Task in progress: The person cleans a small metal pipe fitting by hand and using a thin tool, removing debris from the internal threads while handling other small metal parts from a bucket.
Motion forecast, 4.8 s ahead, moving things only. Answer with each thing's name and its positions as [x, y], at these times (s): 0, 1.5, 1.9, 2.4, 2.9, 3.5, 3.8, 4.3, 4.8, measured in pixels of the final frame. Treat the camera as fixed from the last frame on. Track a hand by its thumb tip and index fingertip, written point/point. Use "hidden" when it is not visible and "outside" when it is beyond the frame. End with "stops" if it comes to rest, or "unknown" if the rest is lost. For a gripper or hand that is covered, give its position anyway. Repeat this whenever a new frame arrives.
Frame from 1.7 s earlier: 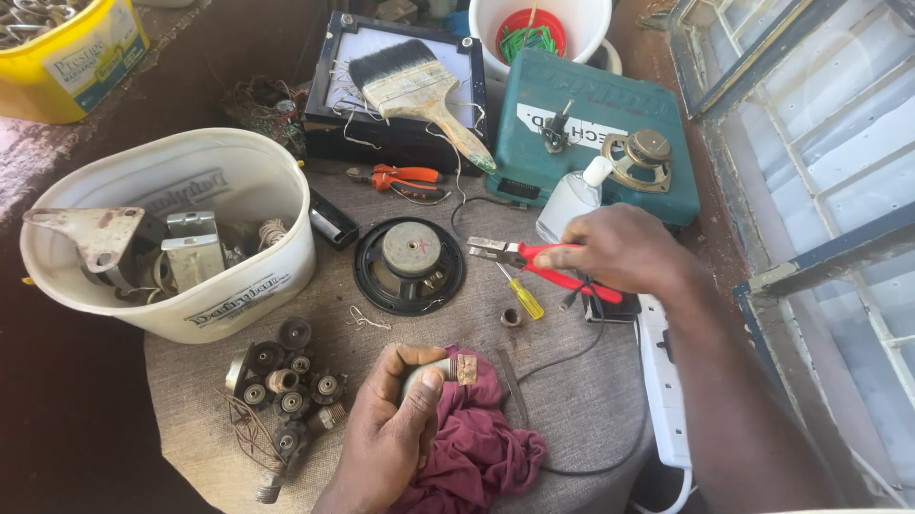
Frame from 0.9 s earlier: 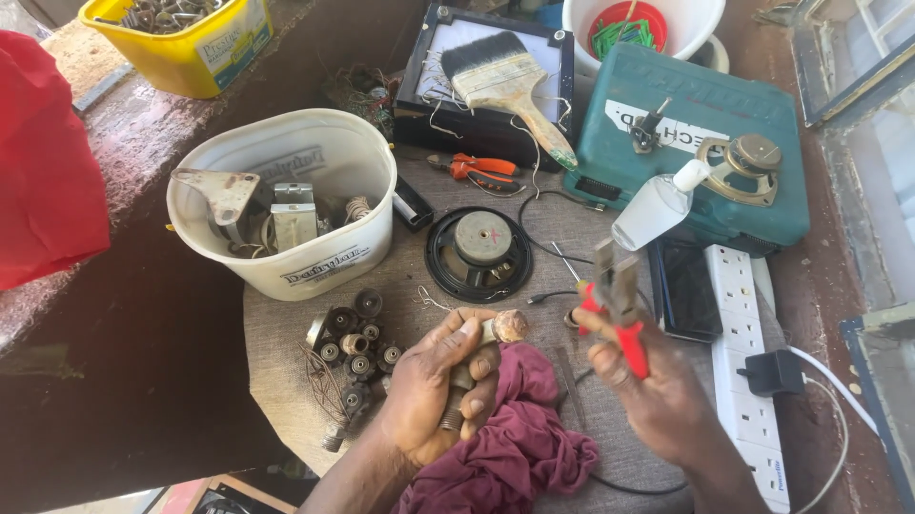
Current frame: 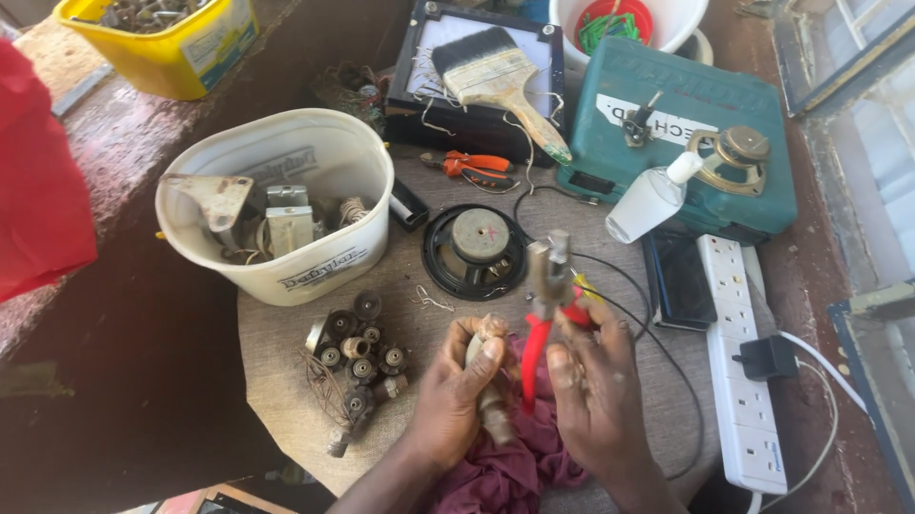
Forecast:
red-handled pliers: [548, 304] [544, 313] [560, 320] [537, 354] [536, 358] [541, 371] [544, 368] [523, 375] [520, 373]
curved metal pipe fitting: [483, 378] [489, 376] [466, 369] [460, 363] [450, 394] [457, 401] [465, 400] [457, 380] [447, 371]
brass pipe nut: [492, 328] [488, 326] [470, 316] [486, 324] [486, 355] [497, 370] [505, 366] [481, 361] [472, 361]
left hand: [503, 344]/[494, 337] [504, 345]/[510, 343] [479, 335]/[481, 339] [473, 338]/[476, 341] [465, 356]/[480, 360] [479, 369]/[506, 372] [477, 367]/[485, 373] [486, 378]/[504, 343] [494, 404]/[491, 365]
right hand: [559, 353]/[551, 313] [547, 341]/[550, 370] [583, 399]/[543, 381] [558, 402]/[539, 327] [548, 396]/[539, 353] [554, 397]/[559, 387] [536, 401]/[555, 369] [498, 418]/[529, 377] [530, 440]/[545, 318]

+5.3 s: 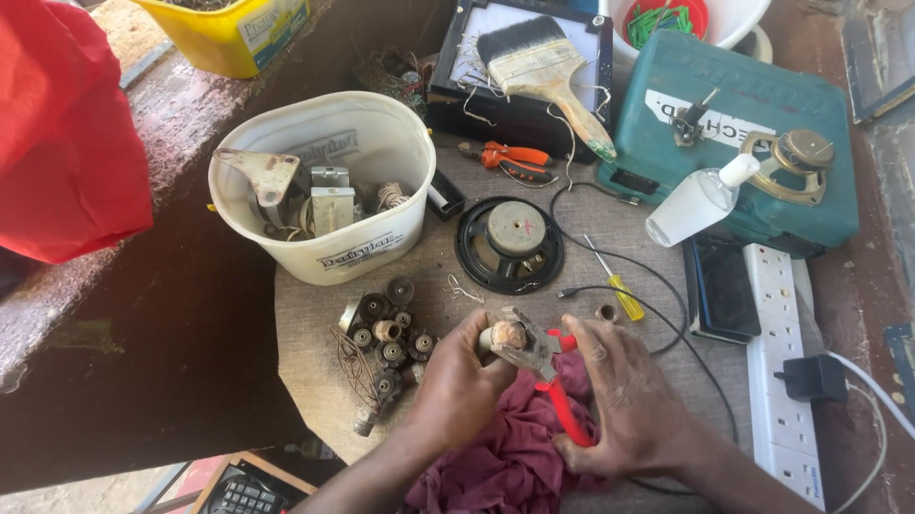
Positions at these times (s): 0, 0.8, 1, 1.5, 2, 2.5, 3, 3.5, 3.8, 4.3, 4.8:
red-handled pliers: [546, 367] [527, 373] [523, 384] [517, 428] [490, 350] [489, 365] [515, 373] [491, 350] [486, 350] [477, 355] [479, 367]
curved metal pipe fitting: [486, 346] [480, 351] [479, 352] [433, 454] [457, 286] [442, 307] [430, 394] [467, 283] [465, 267] [458, 288] [418, 348]
brass pipe nut: [508, 336] [499, 325] [496, 335] [469, 451] [483, 287] [467, 308] [452, 379] [497, 289] [494, 271] [479, 288] [428, 332]
left hand: [518, 366]/[524, 351] [455, 319]/[509, 343] [472, 334]/[486, 364] [472, 395]/[444, 461] [423, 286]/[474, 286] [407, 266]/[459, 301] [447, 315]/[430, 399] [430, 277]/[482, 284] [432, 255]/[475, 268] [431, 255]/[434, 314] [417, 290]/[426, 375]
right hand: [553, 445]/[568, 319] [516, 468]/[551, 338] [505, 484]/[543, 346] [537, 434]/[533, 362] [447, 449]/[523, 317] [464, 457]/[523, 322] [527, 415]/[531, 309] [427, 448]/[516, 304] [402, 463]/[476, 294] [474, 423]/[484, 350] [476, 438]/[503, 323]

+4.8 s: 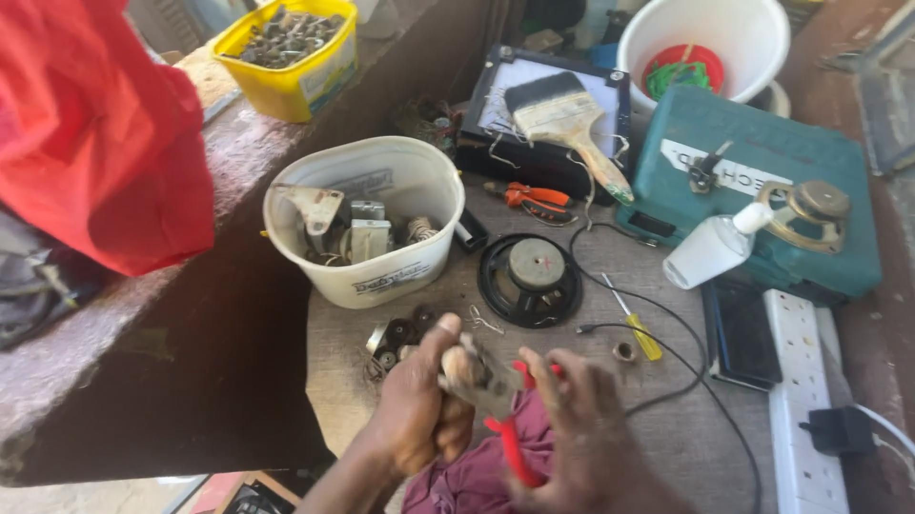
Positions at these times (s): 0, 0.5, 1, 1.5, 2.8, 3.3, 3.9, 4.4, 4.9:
red-handled pliers: [503, 400] [518, 395] [488, 391] [478, 388] [508, 403] [491, 412] [502, 407] [530, 467] [528, 407]
curved metal pipe fitting: [448, 378] [462, 373] [472, 313] [453, 317] [437, 404] [449, 358] [455, 360] [459, 468] [489, 347]
brass pipe nut: [457, 364] [481, 375] [496, 316] [475, 317] [456, 396] [474, 363] [472, 358] [479, 486] [510, 345]
left hand: [447, 324]/[455, 405] [455, 322]/[462, 414] [443, 306]/[470, 324] [422, 323]/[440, 340] [453, 342]/[442, 419] [412, 336]/[460, 365] [435, 316]/[460, 390] [504, 414]/[475, 489] [466, 341]/[486, 378]
right hand: [500, 471]/[527, 357] [516, 439]/[536, 341] [418, 492]/[476, 347] outside/[444, 405] [507, 435]/[524, 353] outside/[520, 371] [490, 507]/[540, 363] [536, 490]/[540, 399] [508, 489]/[504, 380]

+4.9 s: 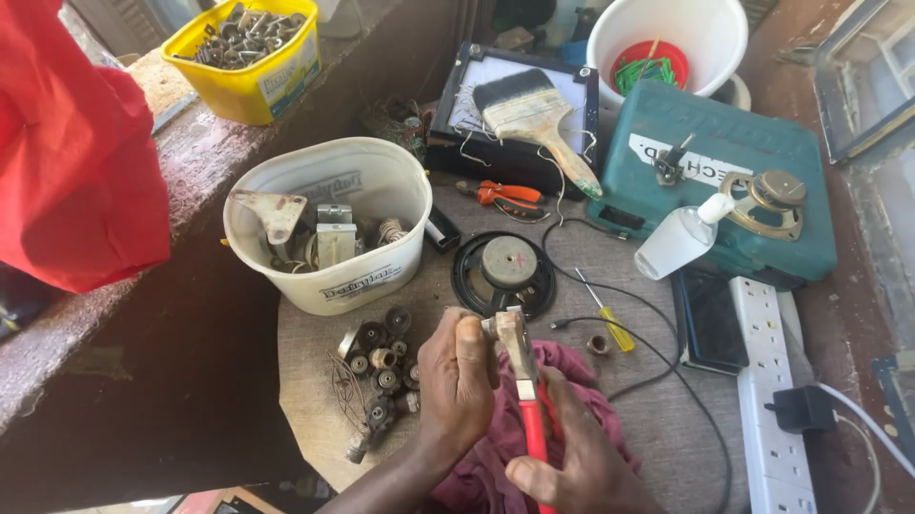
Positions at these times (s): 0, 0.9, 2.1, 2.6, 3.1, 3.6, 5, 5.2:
red-handled pliers: [525, 385] [532, 382] [520, 377] [546, 391] [563, 418] [576, 415] [591, 395] [595, 401]
curved metal pipe fitting: [488, 328] [500, 328] [548, 371] [618, 386] [626, 391] [623, 379] [656, 377] [655, 379]
brass pipe nut: [508, 326] [517, 323] [539, 334] [581, 365] [583, 366] [583, 362] [627, 343] [624, 349]
left hand: [466, 322]/[485, 358] [498, 317]/[480, 339] [523, 356]/[533, 367] [544, 392]/[545, 382] [589, 431]/[600, 422] [596, 439]/[620, 423] [611, 436]/[635, 390] [627, 432]/[644, 394]
right hand: [507, 461]/[501, 361] [554, 432]/[490, 413] [531, 402]/[544, 374] [605, 395]/[604, 387] [602, 403]/[627, 372] [604, 395]/[623, 359] [652, 356]/[632, 409] [651, 344]/[646, 402]

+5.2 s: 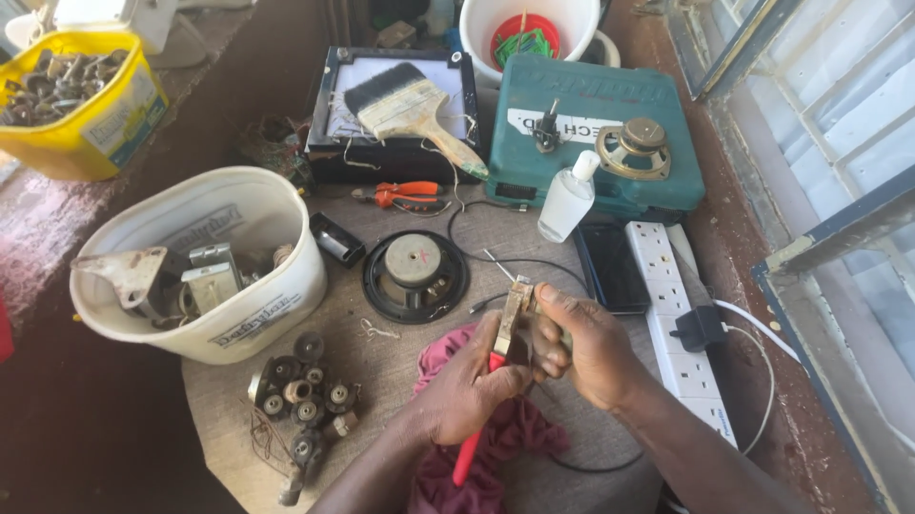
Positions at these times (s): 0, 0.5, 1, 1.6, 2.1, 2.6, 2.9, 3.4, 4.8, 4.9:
red-handled pliers: [500, 351] [509, 372] [516, 407] [478, 360] [496, 375] [498, 381] [499, 378] [502, 379] [460, 359] [456, 362]
curved metal pipe fitting: [555, 317] [547, 343] [551, 363] [571, 308] [553, 357] [539, 360] [534, 351] [535, 342] [548, 345] [542, 350]
brass pipe nut: [523, 297] [524, 331] [527, 361] [534, 281] [508, 327] [510, 338] [511, 341] [515, 338] [515, 308] [507, 313]
left hand: [530, 371]/[543, 333] [536, 390]/[533, 390] [544, 424]/[530, 439] [502, 374]/[512, 366] [513, 388]/[529, 360] [518, 402]/[534, 378] [517, 390]/[518, 378] [524, 391]/[524, 379] [484, 333]/[487, 346] [479, 332]/[493, 328]
right hand: [544, 287]/[552, 340] [553, 321]/[563, 370] [552, 358]/[575, 361] [581, 268]/[558, 323] [553, 310]/[533, 370] [544, 321]/[548, 398] [543, 330]/[551, 379] [543, 326]/[555, 373] [550, 311]/[520, 337] [535, 325]/[511, 343]

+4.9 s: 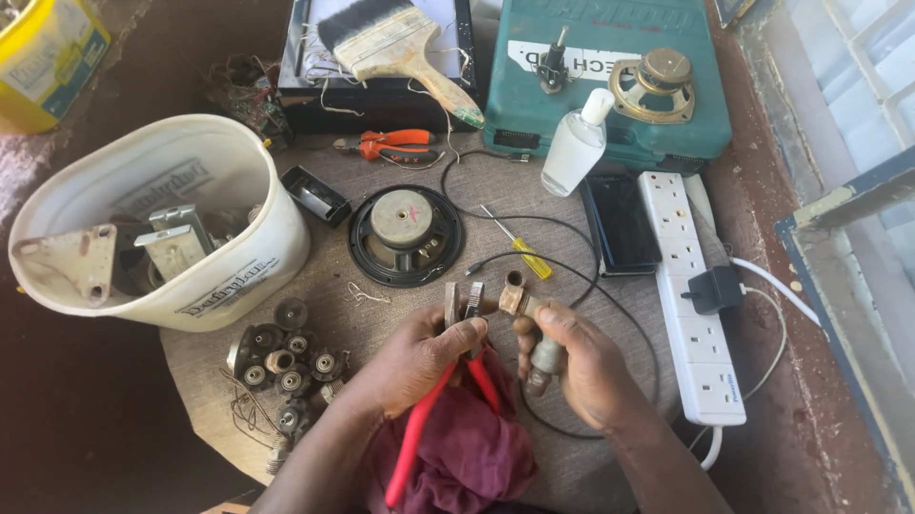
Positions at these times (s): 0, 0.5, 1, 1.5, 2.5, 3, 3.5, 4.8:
curved metal pipe fitting: [550, 340] [534, 349] [514, 359] [518, 360] [514, 357] [492, 360] [507, 333] [523, 357]
brass pipe nut: [513, 300] [498, 309] [470, 329] [469, 329] [463, 331] [451, 350] [467, 331] [449, 342]
left hand: [483, 325]/[497, 317] [464, 313]/[456, 264] [457, 321]/[460, 341] [457, 328]/[463, 309] [455, 342]/[462, 316] [448, 301]/[441, 366] [455, 339]/[468, 315] [429, 310]/[467, 331]
right hand: [544, 314]/[517, 332] [531, 314]/[495, 336] [501, 334]/[469, 341] [507, 332]/[491, 355] [505, 332]/[488, 350] [477, 370]/[479, 349] [512, 338]/[500, 344] [528, 318]/[509, 367]

